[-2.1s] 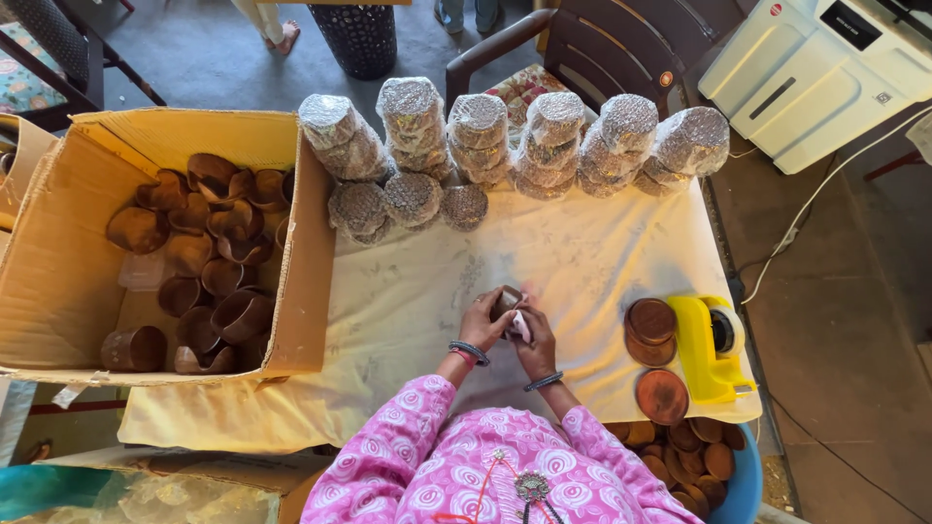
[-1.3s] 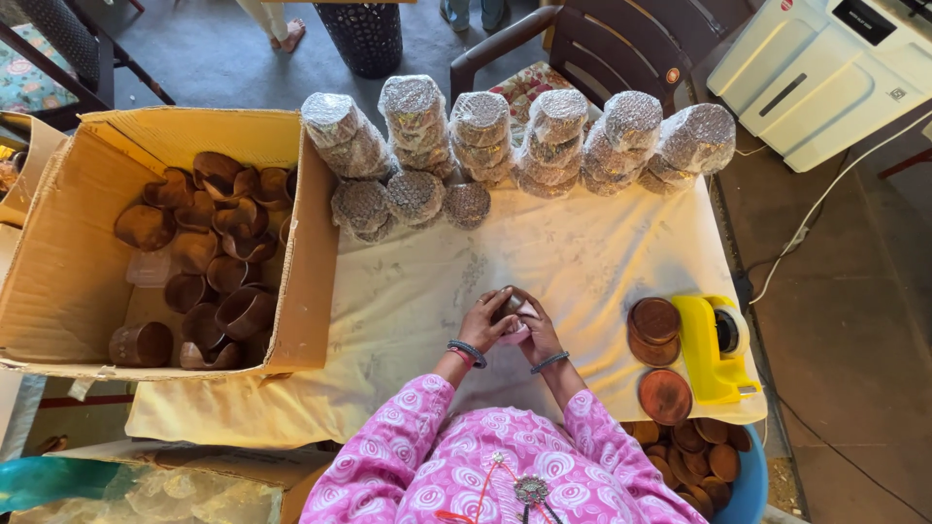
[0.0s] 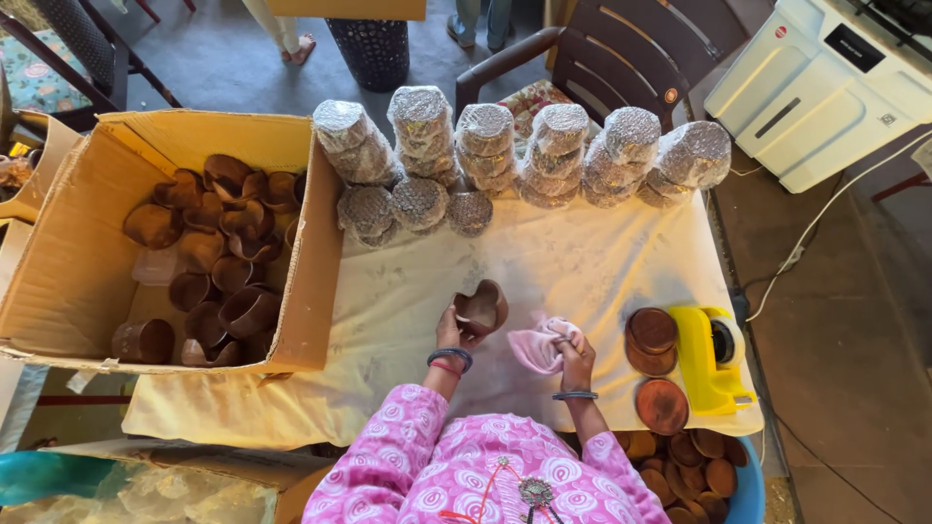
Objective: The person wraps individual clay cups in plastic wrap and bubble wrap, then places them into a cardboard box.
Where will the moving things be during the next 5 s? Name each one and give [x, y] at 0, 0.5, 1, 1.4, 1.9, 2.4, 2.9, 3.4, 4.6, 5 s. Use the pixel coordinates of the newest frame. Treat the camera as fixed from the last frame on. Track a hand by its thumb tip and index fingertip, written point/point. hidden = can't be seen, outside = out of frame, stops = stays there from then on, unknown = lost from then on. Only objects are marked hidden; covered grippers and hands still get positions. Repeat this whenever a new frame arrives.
brown clay cup: [481, 309] [518, 325] [525, 321] [518, 311] [515, 299] [507, 311] [501, 325] [520, 313] [518, 330] [522, 339]
pale pink cloth: [540, 345] [552, 324] [556, 326] [536, 336] [521, 316] [516, 311] [522, 343] [572, 297] [519, 309] [534, 330]
left hand: [452, 304]/[459, 303] [489, 308]/[502, 301] [505, 306]/[498, 298] [523, 308]/[531, 307] [519, 309]/[524, 301] [509, 322]/[514, 307] [517, 355]/[513, 349] [523, 345]/[518, 336] [524, 354]/[525, 354] [532, 367]/[535, 353]
right hand: [558, 340]/[557, 327] [549, 302]/[536, 301] [538, 324]/[554, 308] [525, 342]/[540, 314] [525, 321]/[528, 299] [513, 312]/[516, 294] [516, 340]/[520, 328] [576, 284]/[581, 282] [519, 308]/[519, 295] [531, 324]/[535, 314]

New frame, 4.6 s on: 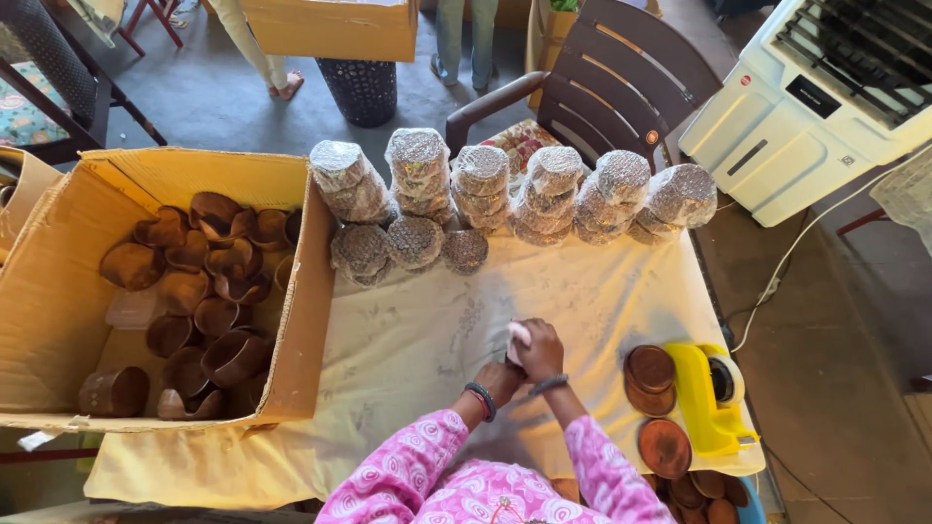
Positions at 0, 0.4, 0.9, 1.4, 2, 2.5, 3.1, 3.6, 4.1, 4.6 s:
brown clay cup: [514, 358] [520, 368] [516, 333] [521, 354] [514, 329] [515, 343] [507, 341] [513, 344] [508, 328] [509, 335]
pale pink cloth: [517, 338] [533, 359] [521, 343] [527, 318] [540, 327] [511, 305] [505, 320] [533, 338] [520, 331] [521, 319]
left hand: [521, 383]/[522, 382] [531, 396]/[533, 382] [526, 369]/[522, 358] [529, 383]/[524, 370] [516, 360]/[521, 358] [516, 362]/[521, 361] [508, 363]/[514, 364] [525, 375]/[517, 365] [522, 363]/[520, 348] [522, 370]/[519, 364]
right hand: [516, 336]/[516, 324] [529, 353]/[533, 343] [519, 352]/[521, 323] [525, 314]/[529, 310] [538, 324]/[541, 311] [507, 306]/[510, 305] [501, 324]/[501, 300] [529, 330]/[534, 327] [518, 327]/[519, 312] [519, 319]/[522, 309]

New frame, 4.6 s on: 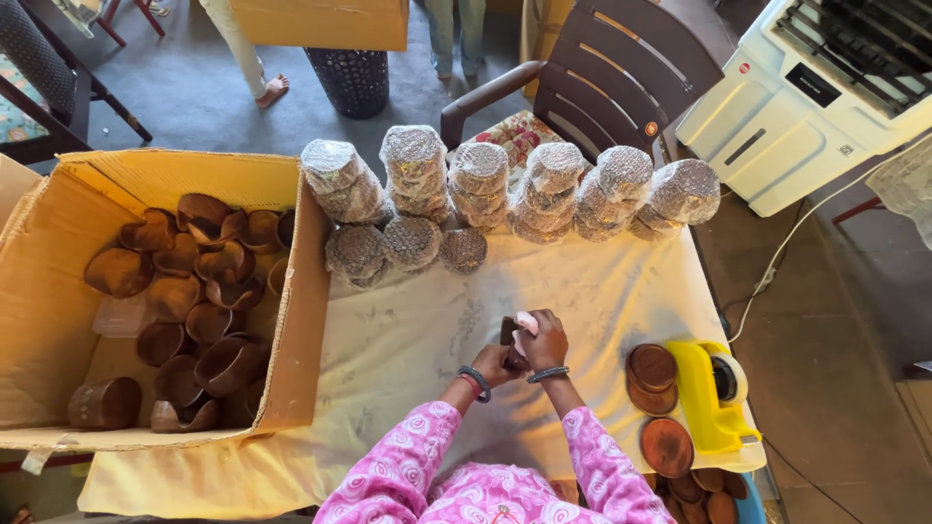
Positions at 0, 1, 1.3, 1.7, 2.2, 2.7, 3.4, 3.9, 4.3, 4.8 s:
pale pink cloth: [524, 326] [513, 310] [513, 331] [514, 318] [538, 349] [510, 323] [513, 336] [523, 350] [522, 323] [501, 306]
left hand: [525, 376]/[522, 369] [518, 372]/[519, 366] [522, 369]/[522, 365] [524, 373]/[528, 370] [529, 377]/[531, 365] [523, 356]/[522, 348] [519, 363]/[517, 353] [526, 378]/[523, 361] [522, 368]/[517, 358] [521, 376]/[519, 366]
right hand: [523, 326]/[525, 316] [510, 309]/[514, 307] [509, 332]/[513, 318] [510, 316]/[513, 308] [534, 344]/[538, 335] [511, 330]/[509, 300] [515, 338]/[510, 311] [519, 350]/[518, 330] [524, 325]/[534, 304] [494, 304]/[500, 307]

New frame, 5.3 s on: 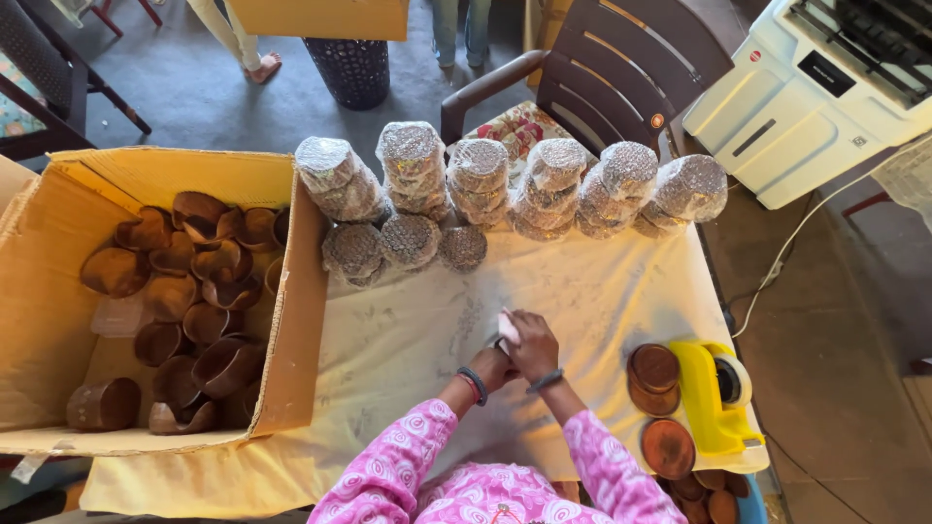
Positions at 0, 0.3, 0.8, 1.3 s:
brown clay cup: [501, 345] [511, 355] [513, 324] [503, 339]
pale pink cloth: [507, 327] [526, 340] [531, 339] [505, 323]
left hand: [519, 376]/[520, 369] [519, 396]/[512, 387] [522, 351]/[522, 347] [512, 355]/[515, 348]
right hand: [508, 333]/[505, 311] [517, 328]/[518, 326] [530, 340]/[532, 319] [508, 328]/[507, 311]

